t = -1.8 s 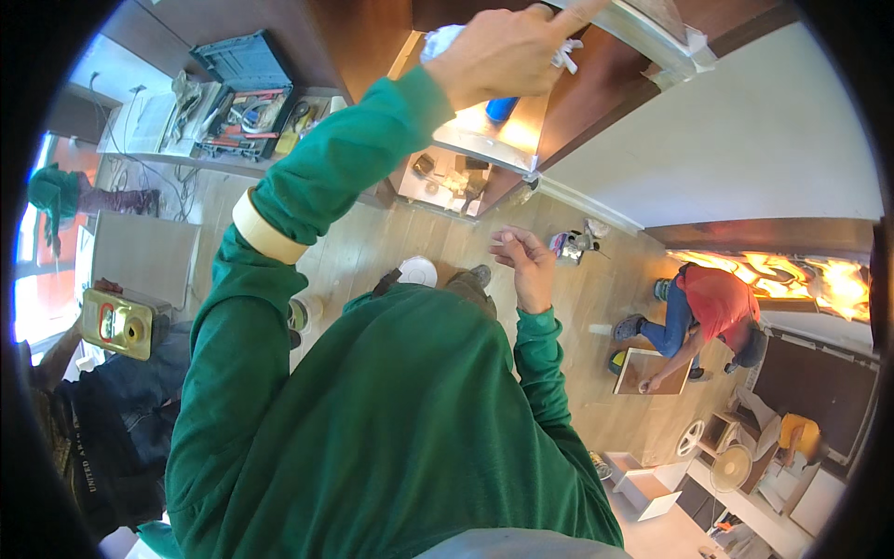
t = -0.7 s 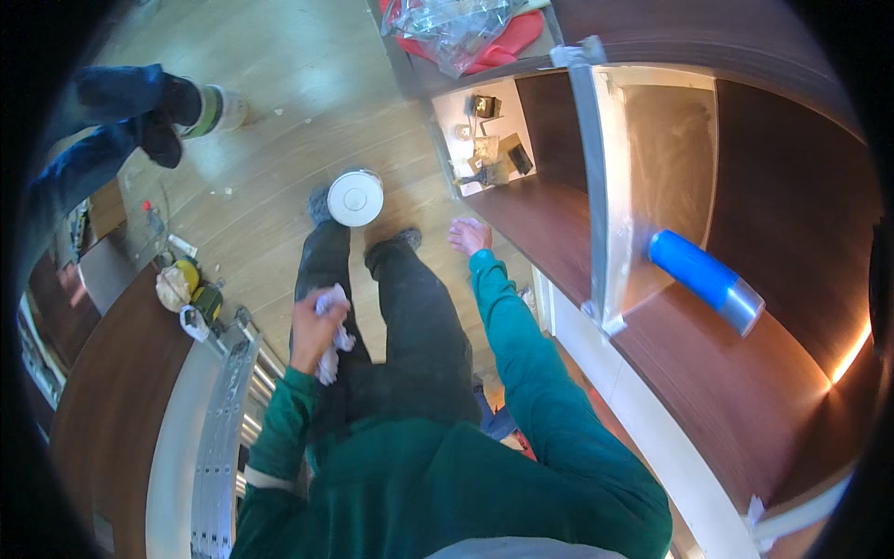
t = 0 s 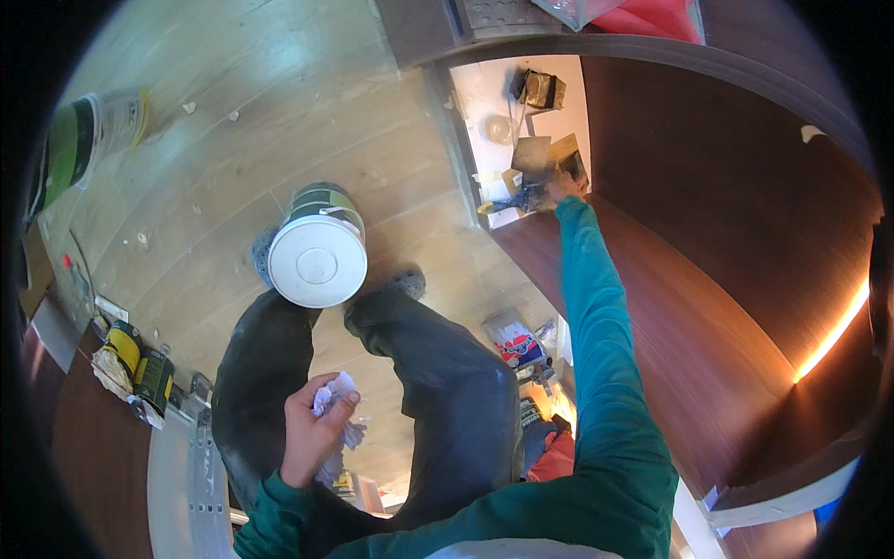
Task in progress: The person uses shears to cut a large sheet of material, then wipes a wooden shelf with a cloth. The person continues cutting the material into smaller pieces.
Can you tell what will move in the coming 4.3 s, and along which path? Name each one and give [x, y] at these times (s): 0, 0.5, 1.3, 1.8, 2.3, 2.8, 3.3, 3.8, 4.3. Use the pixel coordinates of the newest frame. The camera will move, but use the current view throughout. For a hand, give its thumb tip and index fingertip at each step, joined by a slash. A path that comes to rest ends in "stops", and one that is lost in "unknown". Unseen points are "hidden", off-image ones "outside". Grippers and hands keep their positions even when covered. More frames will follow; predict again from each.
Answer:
crumpled white cloth: [337, 412] [347, 416] hidden hidden outside outside [729, 485] [729, 465] outside
black sanding block: [573, 166] [543, 252] hidden hidden hidden hidden hidden hidden hidden
left hand: [355, 397]/[347, 382] [358, 395]/[356, 366] unknown
right hand: [546, 187]/[567, 172] [512, 249]/[526, 246] unknown

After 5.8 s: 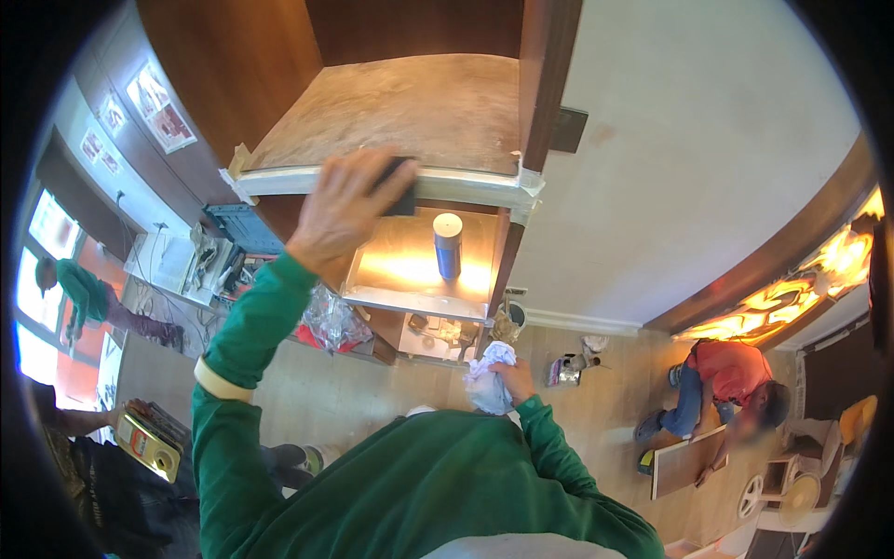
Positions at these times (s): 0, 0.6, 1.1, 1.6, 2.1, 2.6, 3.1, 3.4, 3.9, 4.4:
crumpled white cloth: [489, 379] [490, 380] [486, 374] [483, 364] [480, 374] [436, 224] [397, 112] stops
black sanding block: [395, 186] [335, 241] [279, 217] [354, 196] [353, 178] [255, 107] [347, 106] stops
left hand: [388, 202]/[421, 159] [321, 252]/[331, 210] [275, 237]/[279, 200] [375, 206]/[370, 169] [369, 192]/[369, 156] [242, 132]/[244, 89] [310, 38]/[306, 4] unknown
right hand: [489, 365]/[487, 357] [489, 367]/[487, 359] [483, 361]/[481, 352] [476, 350]/[474, 343] [473, 359]/[471, 353] [426, 212]/[423, 184] [411, 17]/outside unknown

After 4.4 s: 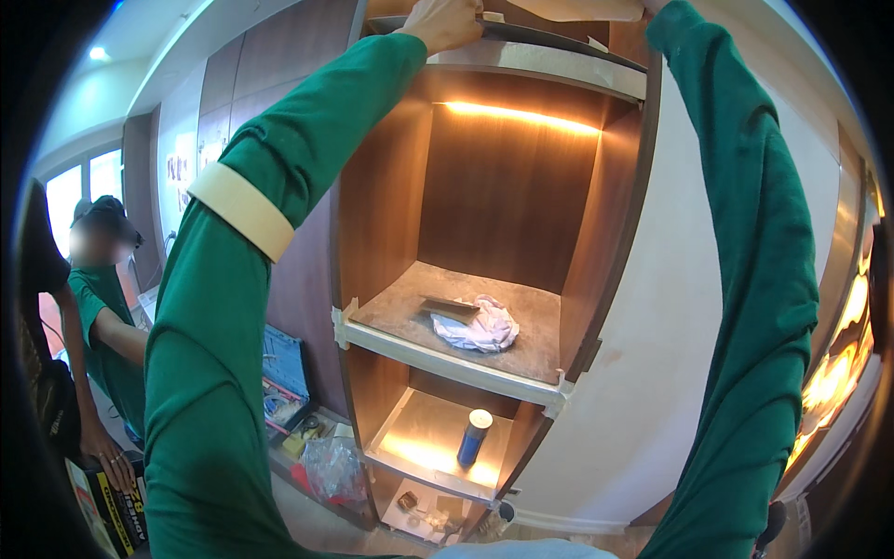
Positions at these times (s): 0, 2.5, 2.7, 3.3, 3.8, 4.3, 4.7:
pale veneer sheet with tape tabs: [559, 8] [217, 305] [207, 344] [244, 499] [244, 529] [274, 546] outside
left hand: [474, 19]/[467, 21] [83, 363]/[77, 349] [89, 385]/[81, 379] [133, 481]/[118, 475] [151, 508]/[125, 500] [195, 551]/[165, 526] outside
right hand: outside [611, 234]/[583, 219] [322, 524]/[321, 527] [339, 473]/[339, 466] [372, 471]/[355, 464] [382, 505]/[364, 503] [376, 547]/[369, 552]

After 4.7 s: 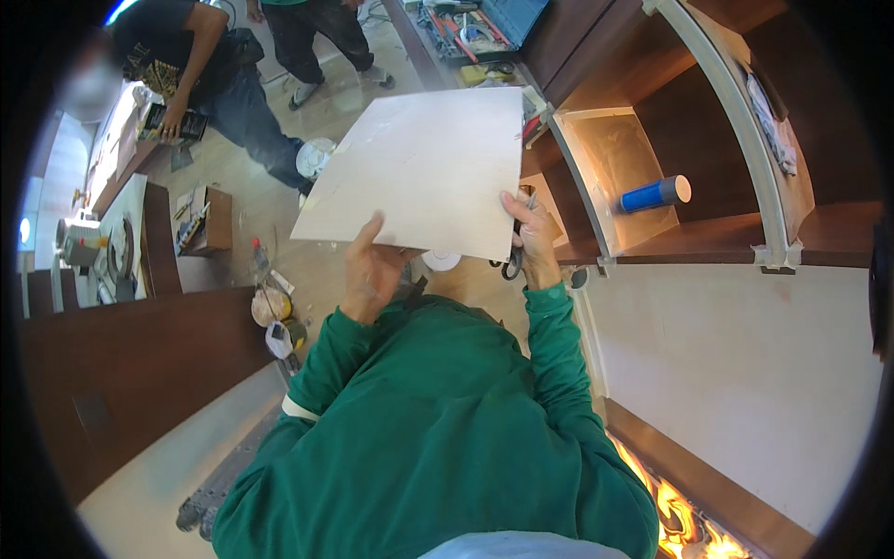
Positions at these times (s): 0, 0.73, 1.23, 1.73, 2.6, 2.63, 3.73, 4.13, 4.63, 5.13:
pale veneer sheet with tape tabs: [426, 170] [390, 221] [379, 204] [436, 181] [408, 208] [403, 210] [376, 225] [377, 230] [378, 239] [385, 254]
black-handled shears: [517, 246] [494, 334] [528, 328] [545, 333] [549, 343] [545, 345] [503, 309] [506, 305] [503, 310] [502, 315]
left hand: [376, 221]/[396, 205] [387, 270]/[380, 252] [434, 263]/[425, 249] [417, 267]/[405, 241] [410, 272]/[406, 258] [408, 272]/[404, 258] [380, 269]/[363, 254] [381, 277]/[360, 261] [387, 285]/[364, 271] [393, 294]/[375, 280]
right hand: [507, 190]/[492, 191] [499, 343]/[491, 338] [527, 335]/[519, 324] [542, 335]/[537, 323] [548, 348]/[541, 349] [545, 349]/[539, 350] [515, 313]/[486, 310] [509, 301]/[487, 296] [502, 310]/[488, 301] [496, 321]/[488, 312]

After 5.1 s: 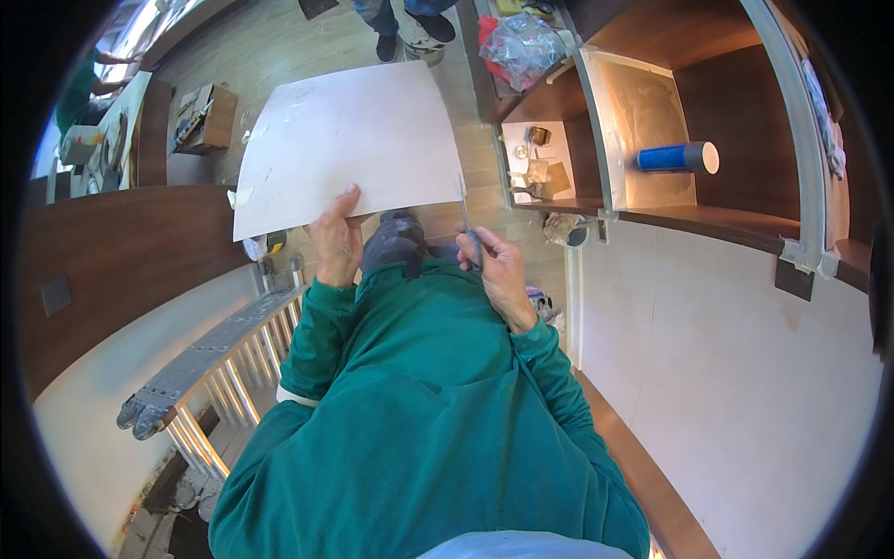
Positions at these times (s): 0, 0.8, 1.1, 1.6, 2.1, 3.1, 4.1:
pale veneer sheet with tape tabs: [352, 143] [387, 197] [403, 186] [396, 196] [403, 197] stops
black-handled shears: [469, 233] [482, 271] [478, 271] [485, 282] [490, 281] stops
left hand: [351, 187]/[337, 170] [390, 255]/[398, 257] [443, 255]/[446, 224] [455, 275]/[462, 259] [459, 277]/[470, 256] [463, 277]/[471, 261] [456, 280]/[472, 262]
right hand: [460, 237]/[455, 228] [475, 277]/[471, 272] [471, 277]/[469, 271] [479, 275]/[474, 286] [484, 277]/[477, 287] [485, 276]/[487, 284] [482, 269]/[494, 268]

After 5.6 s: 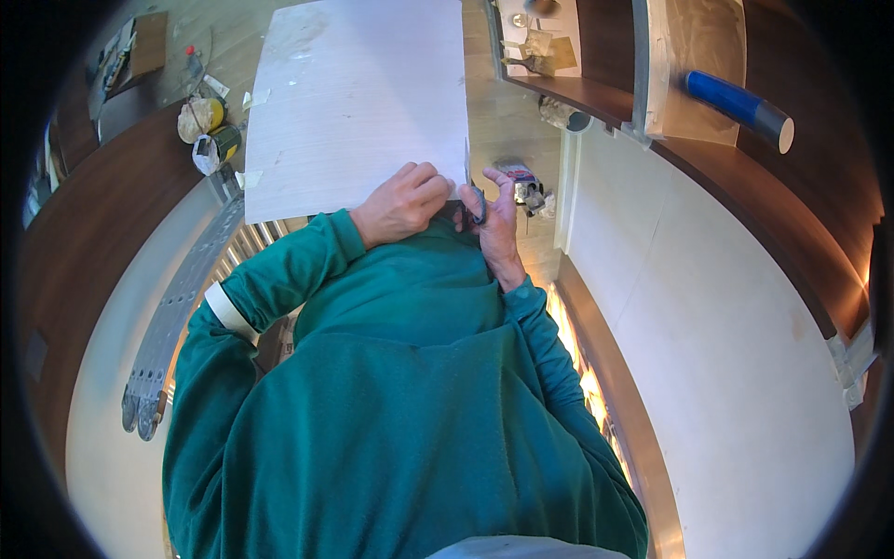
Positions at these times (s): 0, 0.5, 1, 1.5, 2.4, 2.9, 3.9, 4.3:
pale veneer sheet with tape tabs: [363, 101] [361, 102] [356, 103] [357, 107] [351, 110] [344, 114] [352, 89] [278, 97]
black-handled shears: [471, 190] [473, 183] [465, 185] [467, 192] [458, 194] [455, 190] [449, 189] [397, 142]
left hand: [429, 209]/[448, 189] [428, 212]/[447, 192] [426, 208]/[442, 189] [430, 212]/[436, 184] [426, 215]/[429, 196] [421, 219]/[420, 202] [268, 99]/[269, 113] [204, 156]/[215, 160]
right hand: [463, 186]/[484, 172] [464, 176]/[481, 169] [455, 183]/[481, 170] [458, 190]/[473, 176] [451, 194]/[469, 184] [447, 187]/[460, 180] [438, 169]/[433, 170] [389, 142]/[379, 141]

